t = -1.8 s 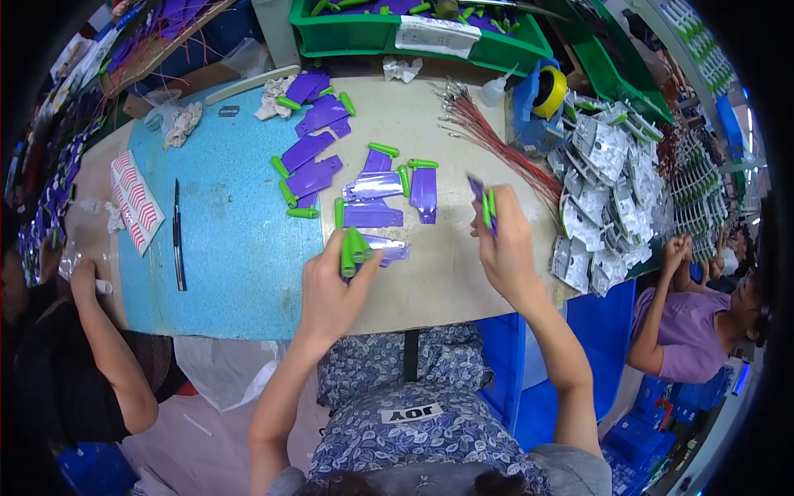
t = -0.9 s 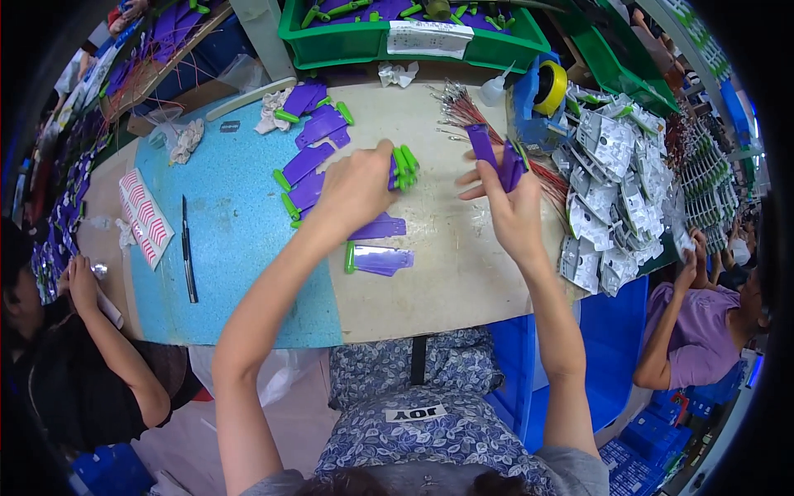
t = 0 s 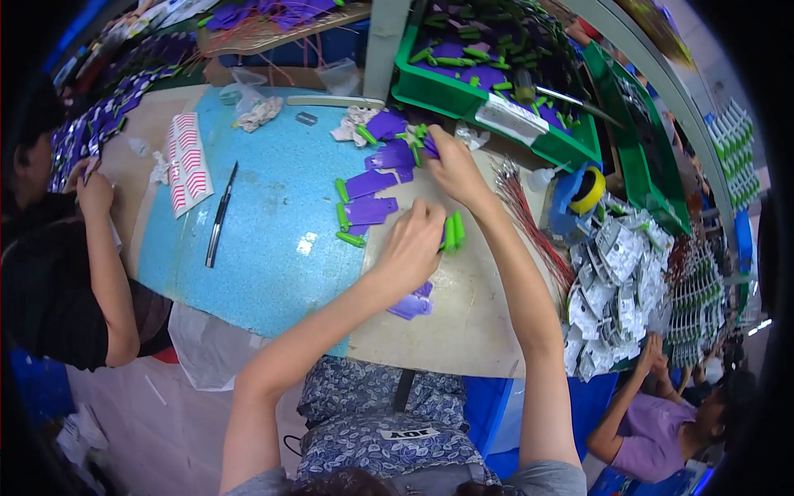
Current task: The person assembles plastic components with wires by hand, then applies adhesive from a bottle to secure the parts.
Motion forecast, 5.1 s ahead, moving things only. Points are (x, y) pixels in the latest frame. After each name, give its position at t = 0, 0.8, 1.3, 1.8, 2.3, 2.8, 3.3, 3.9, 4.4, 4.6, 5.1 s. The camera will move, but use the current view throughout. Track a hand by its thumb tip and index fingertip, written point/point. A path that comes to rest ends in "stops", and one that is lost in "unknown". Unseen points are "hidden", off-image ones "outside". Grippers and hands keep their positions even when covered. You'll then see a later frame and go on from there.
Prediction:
stack of purple and green plastic wings: (448, 231) (370, 290) (429, 252) (424, 280) (429, 296) (440, 320) (450, 323) stops
small bunch of purple and green plastic wings: (426, 144) (431, 299) (462, 298) (492, 299) (461, 346) (517, 293) (525, 277) stops
stack of purple and green plastic wings: hidden hidden hidden hidden hidden hidden (383, 274) (344, 254) (344, 225) (373, 254) (343, 298)
left hand: (428, 245)/(435, 225) (392, 306)/(385, 291) (432, 279)/(435, 248) (435, 299)/(450, 263) (451, 314)/(449, 283) (449, 301)/(467, 316) (378, 246)/(376, 219) (361, 237)/(357, 208) (350, 192)/(378, 201) (373, 226)/(390, 227) (361, 284)/(372, 296)
right hand: (419, 151)/(425, 135) (429, 283)/(436, 265) (449, 281)/(458, 264) (444, 317)/(448, 290) (455, 323)/(472, 302) (517, 299)/(519, 266) (394, 300)/(407, 290) (411, 210)/(421, 197) (367, 256)/(377, 240) (395, 285)/(415, 258) (407, 245)/(411, 230)

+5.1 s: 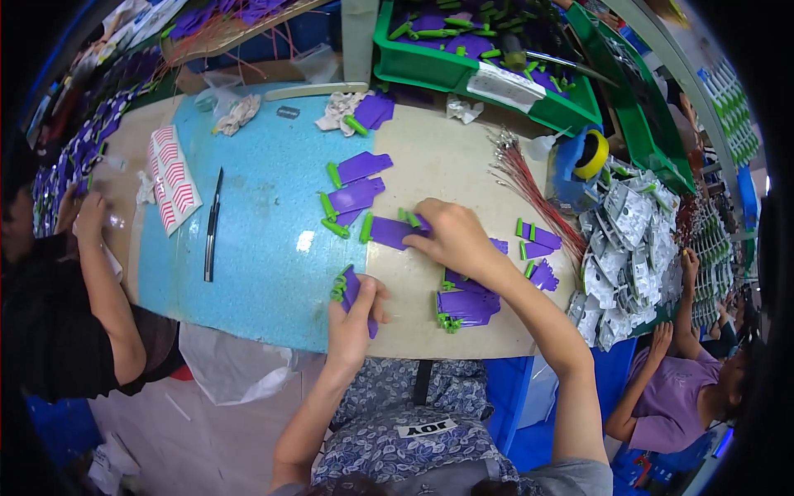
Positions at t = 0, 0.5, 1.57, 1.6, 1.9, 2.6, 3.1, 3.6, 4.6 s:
stack of purple and green plastic wings: (354, 295) (350, 260) (318, 270) (312, 273) (332, 265) (300, 221) (363, 203) (365, 232) (384, 119)
small bunch of purple and green plastic wings: (416, 223) (408, 289) (407, 195) (401, 187) (396, 238) (395, 118) (436, 204) (415, 166) (412, 118)
left hand: (370, 278)/(384, 289) (352, 229)/(378, 237) (351, 263)/(355, 264) (349, 271)/(351, 271) (338, 241)/(343, 226) (332, 229)/(316, 204) (372, 189)/(389, 176) (390, 219)/(391, 224) (375, 134)/(365, 112)
right hand: (414, 232)/(416, 216) (408, 277)/(402, 250) (395, 224)/(395, 196) (400, 204)/(399, 175) (380, 274)/(386, 247) (391, 131)/(397, 117) (399, 240)/(403, 236) (431, 179)/(421, 155) (423, 128)/(424, 119)

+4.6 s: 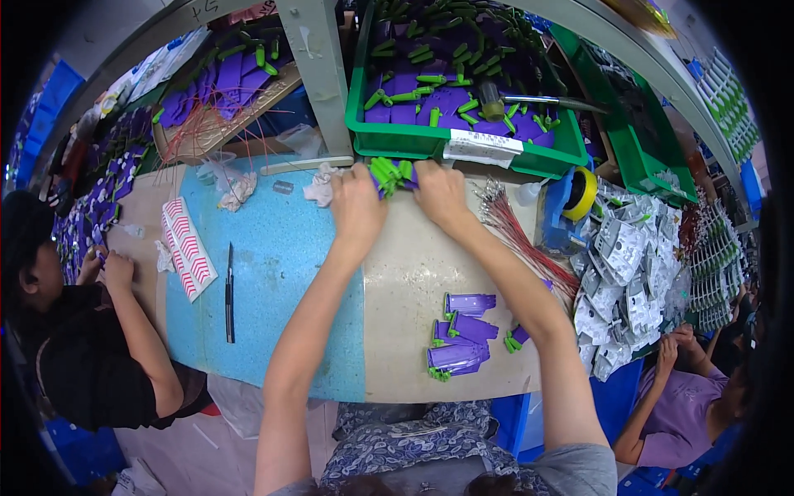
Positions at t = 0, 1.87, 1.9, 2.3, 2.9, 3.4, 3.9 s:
stack of purple and green plastic wings: (378, 177) (462, 301) (462, 303) (465, 310) (461, 324) stops
small bunch of purple and green plastic wings: (404, 175) (531, 303) (531, 305) (535, 287) stops
left hand: (371, 193)/(359, 174) (473, 279)/(473, 273) (472, 282)/(473, 277) (481, 307)/(509, 318) (442, 280)/(456, 262) (454, 295)/(461, 252) (453, 294)/(446, 277)
right hand: (417, 181)/(417, 172) (548, 311)/(534, 283) (551, 315)/(535, 284) (469, 282)/(459, 273) (497, 261)/(506, 255) (464, 292)/(462, 289) (474, 266)/(481, 264)

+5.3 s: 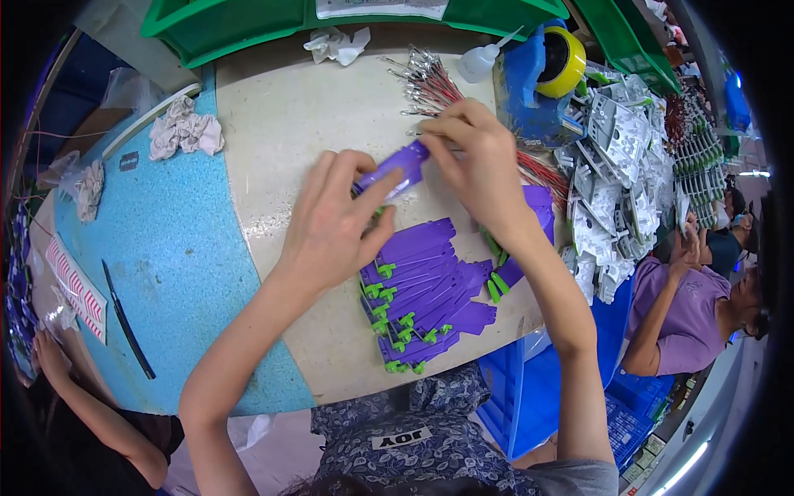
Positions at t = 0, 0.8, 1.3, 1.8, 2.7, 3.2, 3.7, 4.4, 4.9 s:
purple plastic wing with green tip: (395, 172) (357, 100) stops
purple plastic wing with green tip: (416, 237) (402, 204) (399, 185) (406, 180) (400, 180) (376, 136) stops
purple plastic wing with green tip: hidden hidden hidden hidden hidden (378, 190) (402, 198) (412, 180) (399, 182)
thin red wire with LED: (434, 140) (407, 108) stops
thin red wire with LED: hidden hidden (422, 161) (444, 153) (444, 150) (436, 138) (428, 127) stops
thin red wire with LED: hidden hidden hidden hidden hidden hidden hidden (430, 158) (445, 150)
left hand: (388, 208)/(390, 188) (395, 235)/(387, 175) (393, 232)/(374, 207) (388, 236)/(411, 184) (387, 234)/(391, 199) (365, 233)/(369, 201) (395, 228)/(383, 164) (394, 230)/(397, 204) (378, 228)/(408, 147)
right hand: (435, 133)/(430, 122) (406, 218)/(398, 209) (419, 184)/(426, 186) (576, 116)/(576, 125) (415, 205)/(403, 190) (429, 164)/(436, 157) (409, 220)/(398, 212) (437, 165)/(441, 152) (557, 137)/(553, 155)

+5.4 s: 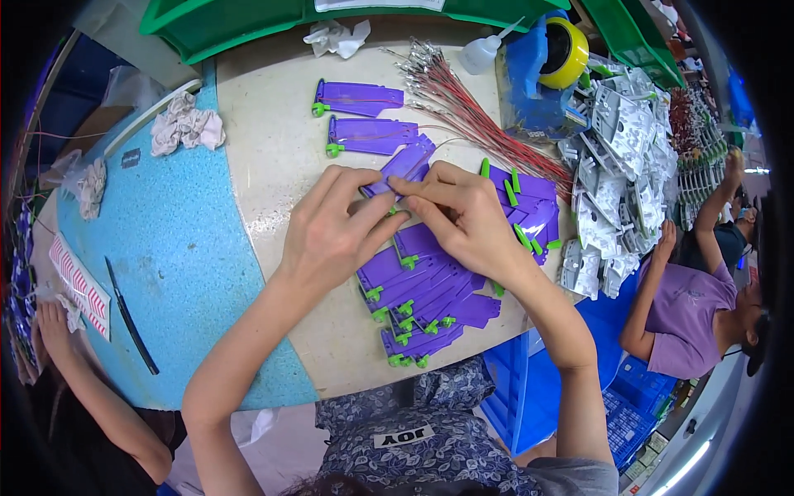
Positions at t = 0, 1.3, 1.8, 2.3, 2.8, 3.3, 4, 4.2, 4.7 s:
purple plastic wing with green tip: (402, 169) (385, 127) stops
purple plastic wing with green tip: hidden (398, 203) (400, 199) (409, 174) (402, 182) (409, 175) (377, 143) stops
purple plastic wing with green tip: hidden hidden hidden hidden hidden hidden (405, 228) (394, 192) (391, 195)
thin red wire with LED: hidden hidden hidden (423, 163) (450, 164) (450, 161) (434, 129) stops
left hand: (392, 221)/(395, 178) (396, 233)/(395, 192) (398, 227)/(384, 165) (397, 227)/(382, 208) (391, 227)/(409, 153) (396, 221)/(408, 163) (372, 254)/(380, 228) (384, 228)/(385, 186) (391, 222)/(378, 161)
right hand: (414, 205)/(400, 184) (415, 199)/(414, 186) (403, 220)/(394, 214) (429, 178)/(436, 173) (577, 112)/(564, 128) (414, 207)/(400, 189) (498, 168)/(511, 140) (404, 211)/(407, 202) (394, 198)/(393, 189)

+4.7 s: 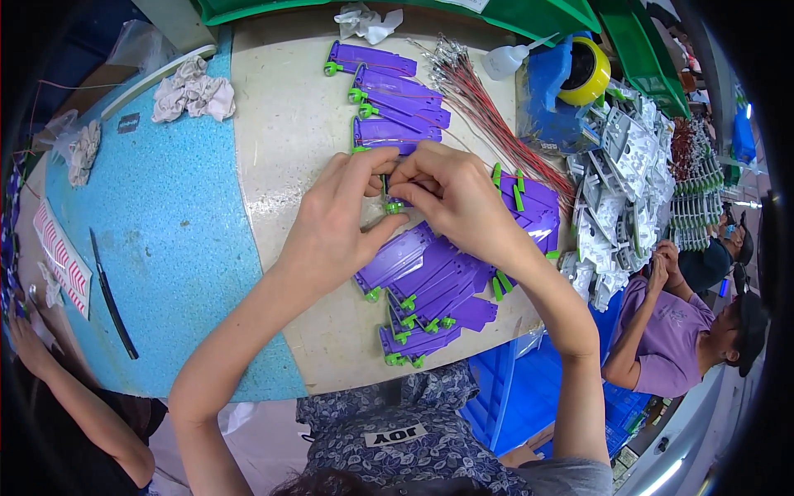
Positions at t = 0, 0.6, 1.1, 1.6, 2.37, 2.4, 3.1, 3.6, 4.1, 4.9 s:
purple plastic wing with green tip: (399, 190) (406, 189) (402, 190) (427, 172) (429, 172) (427, 173) (385, 148) stops
purple plastic wing with green tip: hidden hidden hidden hidden hidden hidden (386, 256) (398, 206) (408, 199) (416, 178)
thin red wire with LED: hidden hidden hidden (468, 154) (484, 158) (481, 158) (451, 141) stops
left hand: (396, 217)/(392, 153) (400, 218)/(392, 153) (399, 221)/(396, 172) (403, 230)/(404, 203) (406, 215)/(427, 154) (407, 215)/(424, 159) (377, 168)/(395, 105) (393, 223)/(399, 165) (407, 225)/(402, 158) (398, 230)/(392, 199)
right hand: (403, 192)/(403, 183) (412, 209)/(401, 196) (415, 204)/(404, 196) (468, 158)/(473, 148) (431, 206)/(414, 186) (424, 205)/(409, 184) (471, 89)/(472, 83) (408, 194)/(404, 186) (412, 215)/(405, 207) (435, 172)/(442, 171)

